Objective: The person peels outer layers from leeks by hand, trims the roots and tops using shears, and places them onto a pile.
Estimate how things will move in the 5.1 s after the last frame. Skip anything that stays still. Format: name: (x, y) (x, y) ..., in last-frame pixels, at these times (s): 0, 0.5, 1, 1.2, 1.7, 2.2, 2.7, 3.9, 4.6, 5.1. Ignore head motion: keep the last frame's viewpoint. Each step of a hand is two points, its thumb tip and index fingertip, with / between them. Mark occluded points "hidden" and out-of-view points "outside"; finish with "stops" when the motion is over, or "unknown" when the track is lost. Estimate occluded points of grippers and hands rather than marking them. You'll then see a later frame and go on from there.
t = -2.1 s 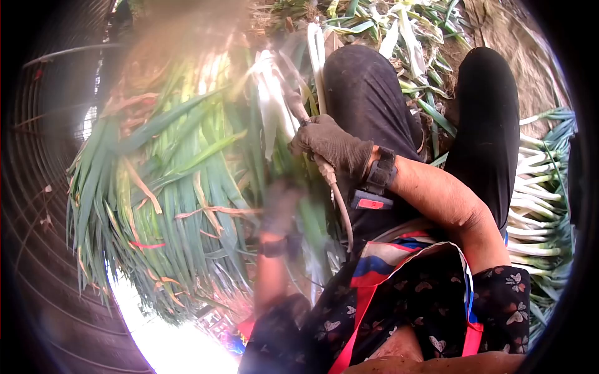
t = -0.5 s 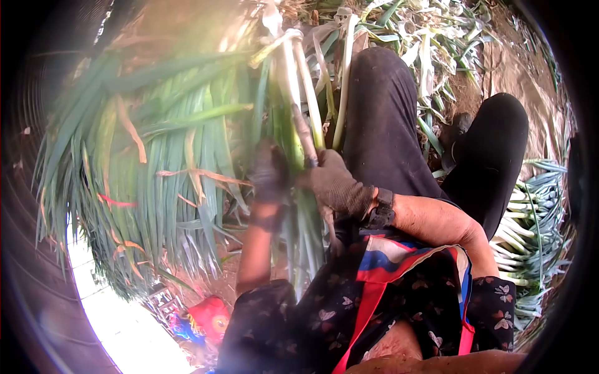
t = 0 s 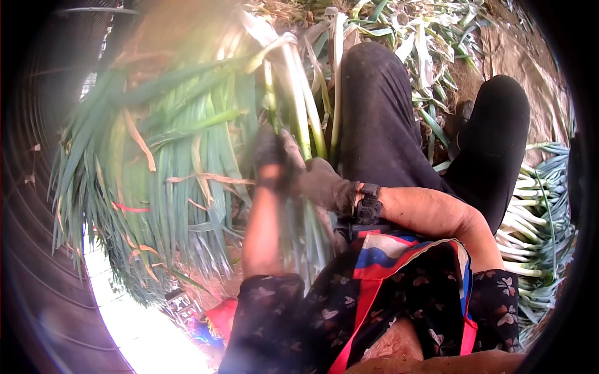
metal trimming tool with hose: (294, 153) (299, 124) (287, 136) (286, 133) (276, 116) (282, 163) (294, 133) (319, 116) (323, 119) (326, 111)
bunch of leeks: (292, 136) (290, 131) (283, 136) (283, 147) (280, 155) (279, 144) (288, 156) (303, 140) (305, 131) (280, 151)
left hand: (284, 133)/(284, 130) (285, 146)/(285, 130) (283, 153)/(268, 135) (291, 185)/(279, 171) (294, 201)/(290, 188) (270, 156)/(277, 149) (302, 201)/(300, 189) (313, 149)/(308, 135) (310, 112)/(313, 113) (289, 135)/(290, 122)
right hand: (292, 189)/(295, 183) (288, 166)/(294, 149) (284, 172)/(290, 163) (281, 167)/(286, 158) (272, 141)/(281, 138) (284, 196)/(290, 186) (296, 176)/(300, 165) (313, 158)/(316, 156) (312, 156)/(312, 155) (317, 150)/(313, 147)

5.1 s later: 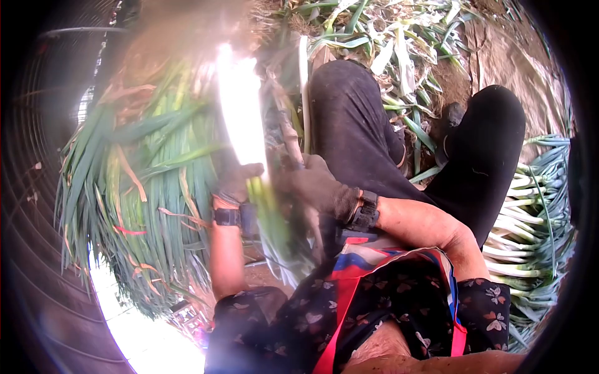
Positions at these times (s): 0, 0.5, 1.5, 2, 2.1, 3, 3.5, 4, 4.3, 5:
metal trimming tool with hose: (291, 140) (318, 136) (364, 91) hidden hidden hidden hidden hidden hidden hidden
bunch of leeks: (256, 178) (292, 152) (284, 143) (296, 160) (308, 153) (307, 153) (309, 153) (315, 158) stops
left hand: (261, 163)/(264, 149) (308, 166)/(300, 156) (305, 149)/(279, 141) (305, 187)/(272, 156) (315, 184)/(278, 154) (294, 168)/(279, 154) (297, 169)/(280, 155) (305, 177)/(289, 160) (304, 174)/(292, 161) (308, 174)/(295, 156)
right hand: (284, 179)/(281, 175) (302, 189)/(303, 181) (352, 93)/(354, 73) (293, 82)/(259, 21) (325, 78)/(308, 38) (346, 3)/(347, 3) outside (313, 24)/(305, 7) (307, 32)/(306, 12) (322, 31)/(326, 13)

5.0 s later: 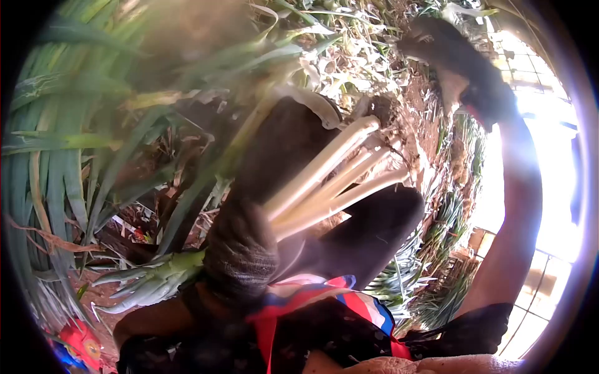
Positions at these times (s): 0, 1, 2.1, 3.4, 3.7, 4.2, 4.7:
bunch of leeks: (283, 215) (271, 206) (307, 200) (261, 197) (256, 195) (382, 258) (396, 337)
left hand: (253, 223)/(247, 199) (247, 231)/(241, 190) (259, 235)/(256, 183) (261, 231)/(242, 178) (248, 222)/(238, 182) (361, 290)/(387, 248) (297, 144)/(290, 102)
right hand: (383, 93)/(389, 75) (423, 118)/(432, 100) (396, 157)/(414, 137) (335, 145)/(341, 130) (361, 198)/(369, 180) (385, 253)/(398, 246) (389, 334)/(386, 336)

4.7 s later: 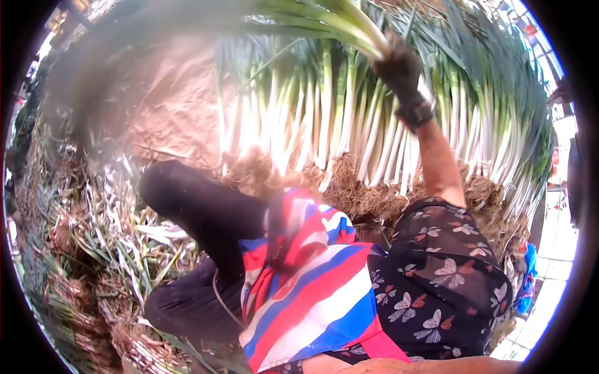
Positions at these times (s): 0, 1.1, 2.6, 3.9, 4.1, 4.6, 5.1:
metal trimming tool with hose: hidden hidden hidden (181, 274) (163, 294) outside (203, 357)
long green leek: hidden hidden outside outside (188, 366) outside outside
left hand: (172, 328)/(162, 331) (174, 324)/(175, 329) (178, 355)/(169, 364) outside (198, 357)/(195, 367) outside (253, 356)/(246, 353)
right hand: (374, 62)/(380, 64) (157, 157)/(146, 144) (231, 261)/(233, 265) (187, 269)/(184, 271) (158, 291)/(156, 293) outside/(194, 371) (217, 366)/(223, 368)

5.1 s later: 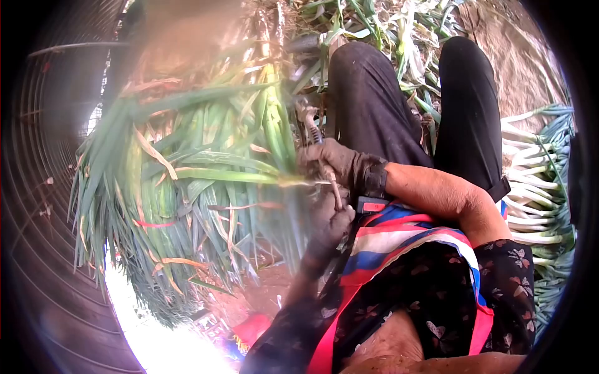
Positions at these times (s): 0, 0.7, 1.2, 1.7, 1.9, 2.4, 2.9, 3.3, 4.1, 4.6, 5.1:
metal trimming tool with hose: (310, 126) (307, 150) (304, 137) (310, 126) (312, 121) (291, 55) (285, 53) (304, 117) (321, 59) (314, 63) (314, 88)
long green leek: (278, 136) (280, 139) (275, 110) (285, 107) (290, 105) (287, 100) (259, 97) (249, 87) (297, 103) (299, 107) (305, 115)
left hand: (345, 205)/(344, 193) (276, 222)/(267, 198) (286, 117)/(268, 108) (291, 117)/(278, 110) (303, 108)/(292, 106) (305, 128)/(284, 113) (272, 113)/(250, 92) (247, 120)/(239, 93) (334, 146)/(329, 129) (323, 158)/(312, 134) (337, 154)/(331, 152)
right hand: (300, 149)/(298, 158) (309, 194)/(308, 188) (302, 169)/(302, 170) (308, 159)/(308, 150) (305, 153)/(305, 145) (288, 91)/(294, 89) (285, 83)/(278, 78) (301, 150)/(302, 146) (315, 95)/(320, 97) (303, 89)/(310, 94) (305, 115)/(307, 118)

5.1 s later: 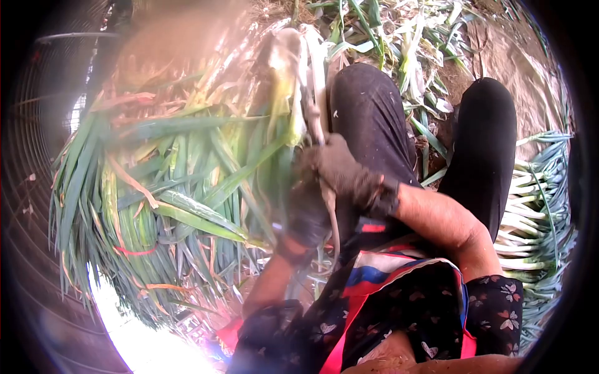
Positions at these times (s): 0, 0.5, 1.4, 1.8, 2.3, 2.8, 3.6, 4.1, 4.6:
metal trimming tool with hose: (314, 122) (308, 164) (304, 171) (303, 175) (299, 173) (297, 170) (304, 99) (303, 144) (311, 128)
long green leek: (298, 145) (322, 163) stops
long green leek: hidden hidden (278, 129) (278, 129) (272, 120) (273, 129) (283, 128) (277, 143) (285, 155)
loose green leek leaf: hidden hidden (241, 73) (319, 68) (328, 60) stops
left hand: (330, 190)/(323, 186) (271, 136)/(248, 127) (234, 47)/(227, 41) (273, 148)/(265, 139) (278, 135)/(262, 123) (279, 142)/(273, 125) (289, 154)/(285, 144) (273, 166)/(278, 155) (280, 178)/(284, 170)
right hand: (300, 156)/(302, 157) (298, 201)/(301, 192) (296, 199)/(297, 194) (294, 208)/(302, 204) (293, 208)/(295, 200) (288, 209)/(292, 205) (289, 128)/(292, 132) (292, 182)/(293, 174) (298, 163)/(301, 159)

